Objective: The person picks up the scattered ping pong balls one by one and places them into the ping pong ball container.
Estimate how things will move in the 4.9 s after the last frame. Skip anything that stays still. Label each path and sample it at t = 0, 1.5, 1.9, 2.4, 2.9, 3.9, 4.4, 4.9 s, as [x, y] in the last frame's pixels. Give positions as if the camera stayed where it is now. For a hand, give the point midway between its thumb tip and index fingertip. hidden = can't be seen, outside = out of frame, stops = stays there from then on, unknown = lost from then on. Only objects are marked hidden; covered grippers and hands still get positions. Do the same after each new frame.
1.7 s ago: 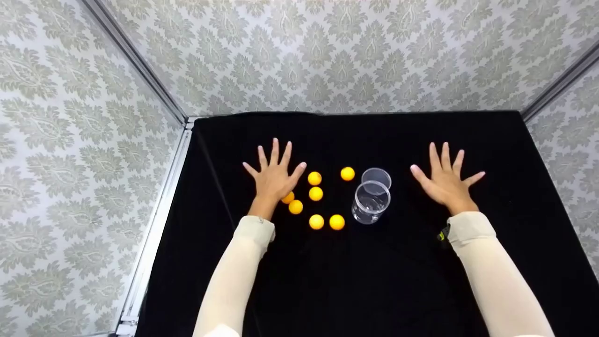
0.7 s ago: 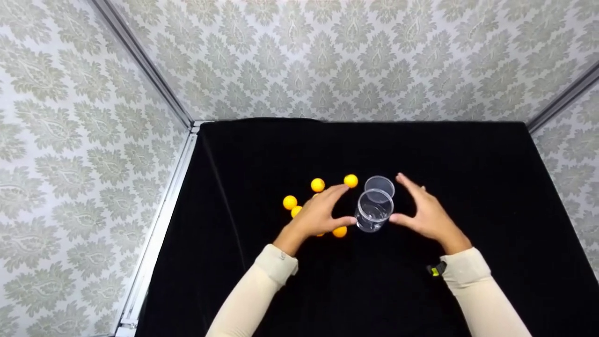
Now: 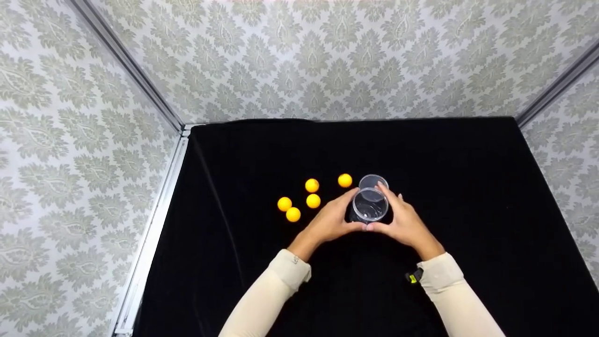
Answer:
clear plastic container: [369, 209] [398, 213] stops
orange ping pong ball: [335, 230] [335, 230] [335, 230] [335, 230] [335, 230] [337, 227] [340, 225] [353, 211]
left hand: [359, 205] [389, 207] [382, 206] [349, 219] [341, 226] [340, 227] [344, 225] [357, 212]
right hand: [367, 203] [397, 208] stops

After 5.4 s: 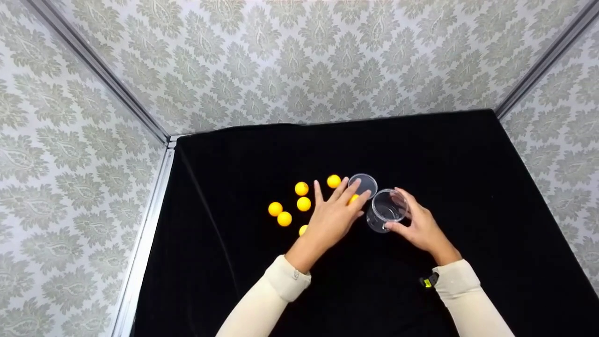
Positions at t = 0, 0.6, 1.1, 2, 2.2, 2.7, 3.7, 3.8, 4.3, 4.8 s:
orange ping pong ball: [354, 200] [375, 198] [387, 200] [391, 204] [391, 206] [387, 212] [380, 223] stops
left hand: [360, 200] [381, 196] [392, 198] stops

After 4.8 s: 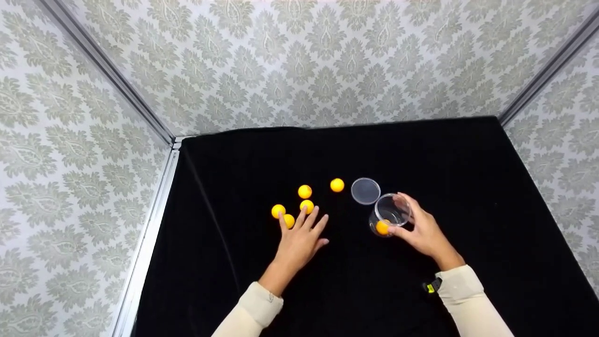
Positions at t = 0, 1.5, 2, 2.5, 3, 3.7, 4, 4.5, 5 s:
orange ping pong ball: hidden hidden [311, 232] [315, 230] [318, 227] [323, 223] [328, 220] [336, 216] [345, 211]

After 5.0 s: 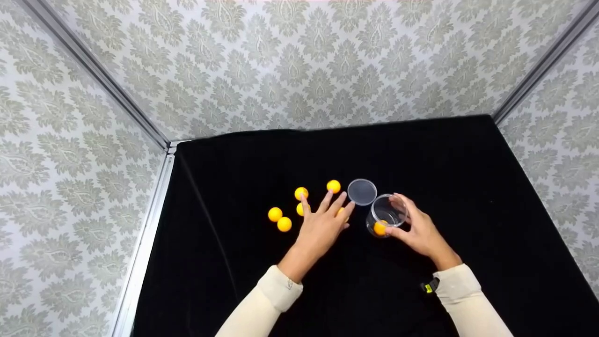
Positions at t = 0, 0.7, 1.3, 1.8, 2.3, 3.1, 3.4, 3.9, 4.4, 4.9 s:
orange ping pong ball: [342, 213] [355, 208] [376, 207] [386, 208] [387, 210] [385, 209] [383, 211] [380, 212] stops
left hand: [345, 211] [360, 207] [380, 207] [390, 208] [391, 210] [391, 210] [391, 210] [385, 205] [365, 204] [344, 209]

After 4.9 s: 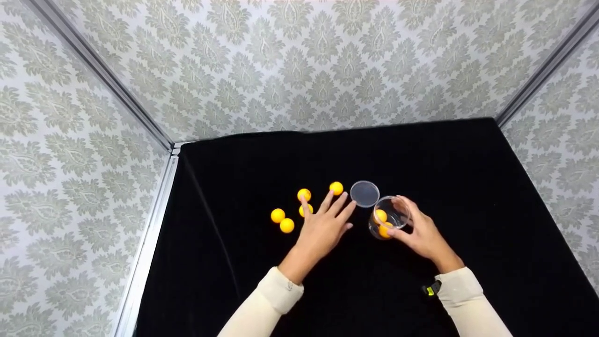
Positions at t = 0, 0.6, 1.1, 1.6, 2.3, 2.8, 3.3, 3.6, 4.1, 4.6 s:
orange ping pong ball: [286, 226] [286, 226] [286, 226] [286, 226] [286, 221] [287, 220] [289, 218] [294, 215] [303, 210] [319, 208]
left hand: [347, 211] [321, 218] [305, 221] [294, 225] [289, 220] [290, 219] [292, 217] unknown

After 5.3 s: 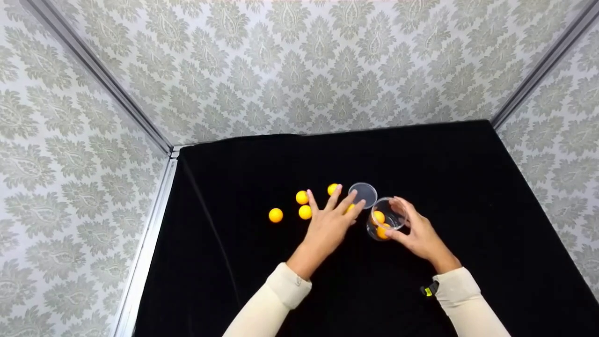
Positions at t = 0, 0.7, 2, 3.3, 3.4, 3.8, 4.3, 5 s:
orange ping pong ball: [351, 210] [374, 208] [391, 217] stops
left hand: [354, 209] [374, 207] [385, 209] [340, 204] [335, 203] unknown

